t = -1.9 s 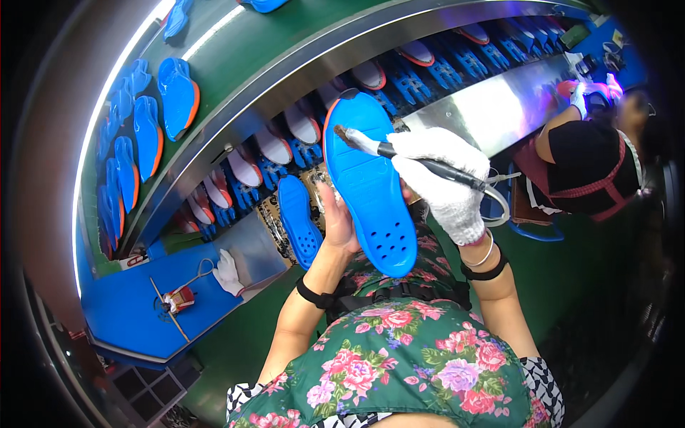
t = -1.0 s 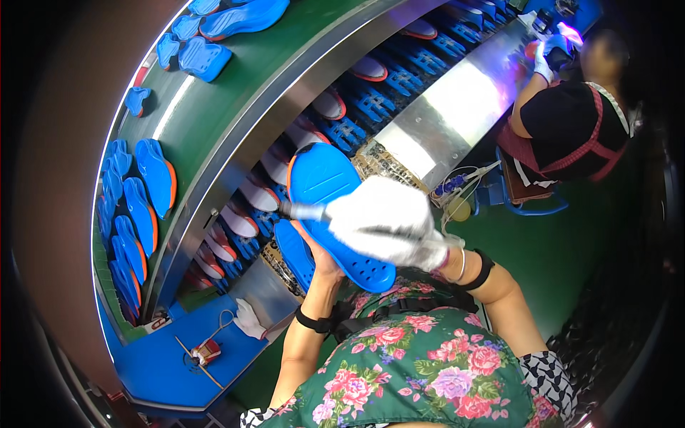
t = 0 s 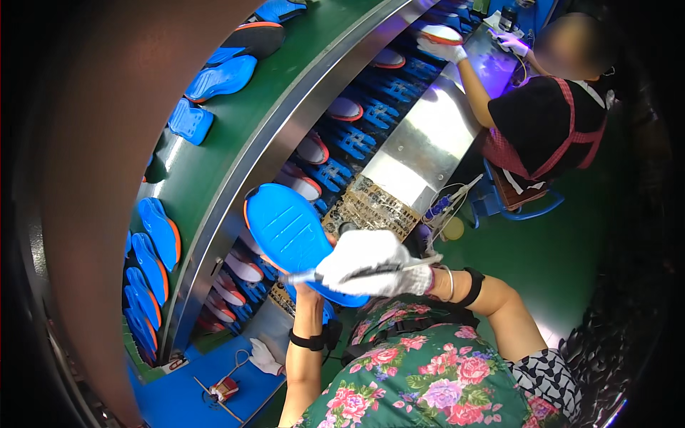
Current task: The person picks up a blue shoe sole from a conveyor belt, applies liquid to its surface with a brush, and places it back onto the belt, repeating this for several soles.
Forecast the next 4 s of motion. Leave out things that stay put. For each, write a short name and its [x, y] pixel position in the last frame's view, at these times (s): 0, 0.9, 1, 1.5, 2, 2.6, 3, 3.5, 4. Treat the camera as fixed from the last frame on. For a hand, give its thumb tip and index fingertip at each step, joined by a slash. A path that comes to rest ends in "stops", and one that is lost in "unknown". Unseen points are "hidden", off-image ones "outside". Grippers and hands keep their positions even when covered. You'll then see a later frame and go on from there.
blue shoe sole with orange trim: [301, 244] [280, 220] [278, 225] [284, 216] [319, 218] [320, 243] [323, 245] [333, 228] [340, 229]
black-handled glue brush with tube: [348, 274] [354, 282] [354, 281] [363, 269] [367, 295] [375, 245] [374, 256] [376, 233] [348, 227]
left hand: [261, 260]/[319, 236] [242, 245]/[308, 209] [245, 247]/[302, 210] [239, 234]/[298, 202] [263, 207]/[334, 194] [311, 240]/[330, 224] [282, 259]/[317, 237] [303, 248]/[340, 222] [327, 252]/[350, 226]
right hand: [339, 284]/[329, 276] [350, 284]/[342, 279] [353, 285]/[348, 281] [356, 281]/[352, 275] [361, 302]/[355, 300] [358, 254]/[352, 245] [358, 264]/[353, 254] [365, 240]/[359, 227] [351, 239]/[333, 225]

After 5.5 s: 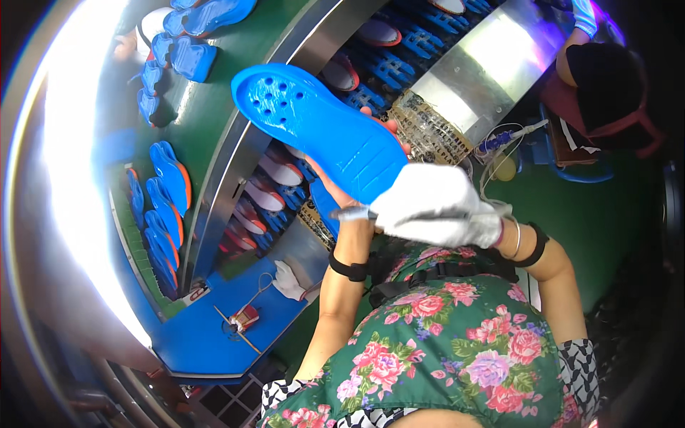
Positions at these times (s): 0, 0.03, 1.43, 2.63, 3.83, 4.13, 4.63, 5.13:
blue shoe sole with orange trim: [323, 134] [322, 130] [358, 118] [166, 145] stops
blue shoe sole with orange trim: [193, 59] [193, 59] [193, 59] hidden [316, 174] [345, 166] [365, 158] [360, 162]
black-handled glue brush with tube: [398, 215] [405, 202] [404, 224] [405, 154] [383, 155] [389, 156] [371, 188] [388, 164]
left hand: [296, 158]/[365, 108] [295, 158]/[363, 107] [299, 144]/[372, 108] [185, 178]/[212, 134] [323, 198]/[328, 158] [297, 186]/[334, 138] [314, 181]/[360, 138] [312, 181]/[355, 142]
right hand: [395, 217]/[384, 208] [397, 208]/[387, 196] [408, 231]/[400, 223] [399, 162]/[389, 149] [394, 160]/[373, 147] [384, 166]/[365, 151] [378, 193]/[345, 181] [390, 198]/[368, 181]

